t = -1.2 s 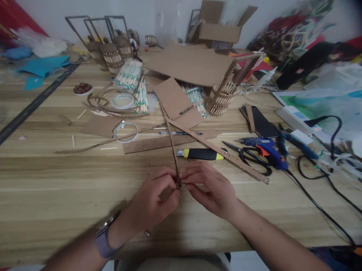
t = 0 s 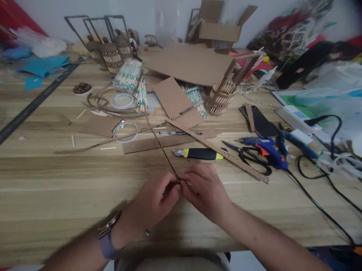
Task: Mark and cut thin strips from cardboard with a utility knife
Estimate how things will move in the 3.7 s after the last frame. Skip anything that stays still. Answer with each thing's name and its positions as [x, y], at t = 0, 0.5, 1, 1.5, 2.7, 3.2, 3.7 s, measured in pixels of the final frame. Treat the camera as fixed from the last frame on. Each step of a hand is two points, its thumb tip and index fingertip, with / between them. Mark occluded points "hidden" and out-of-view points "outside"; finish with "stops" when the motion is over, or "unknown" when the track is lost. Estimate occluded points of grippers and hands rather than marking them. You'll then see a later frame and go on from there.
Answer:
thin cardboard strip with a coiled end: [161, 145] [162, 146] [162, 144] [170, 144] [173, 141] stops
left hand: [176, 185]/[176, 192] [174, 186]/[173, 195] [174, 185]/[177, 193] [174, 186]/[176, 194] [173, 180]/[177, 185] [176, 184]/[180, 190] [175, 181]/[178, 184]
right hand: [183, 179]/[180, 182] [183, 179]/[181, 185] [184, 178]/[181, 182] [184, 177]/[182, 184] [178, 183]/[179, 176] [186, 176]/[183, 182] [185, 176]/[181, 175]

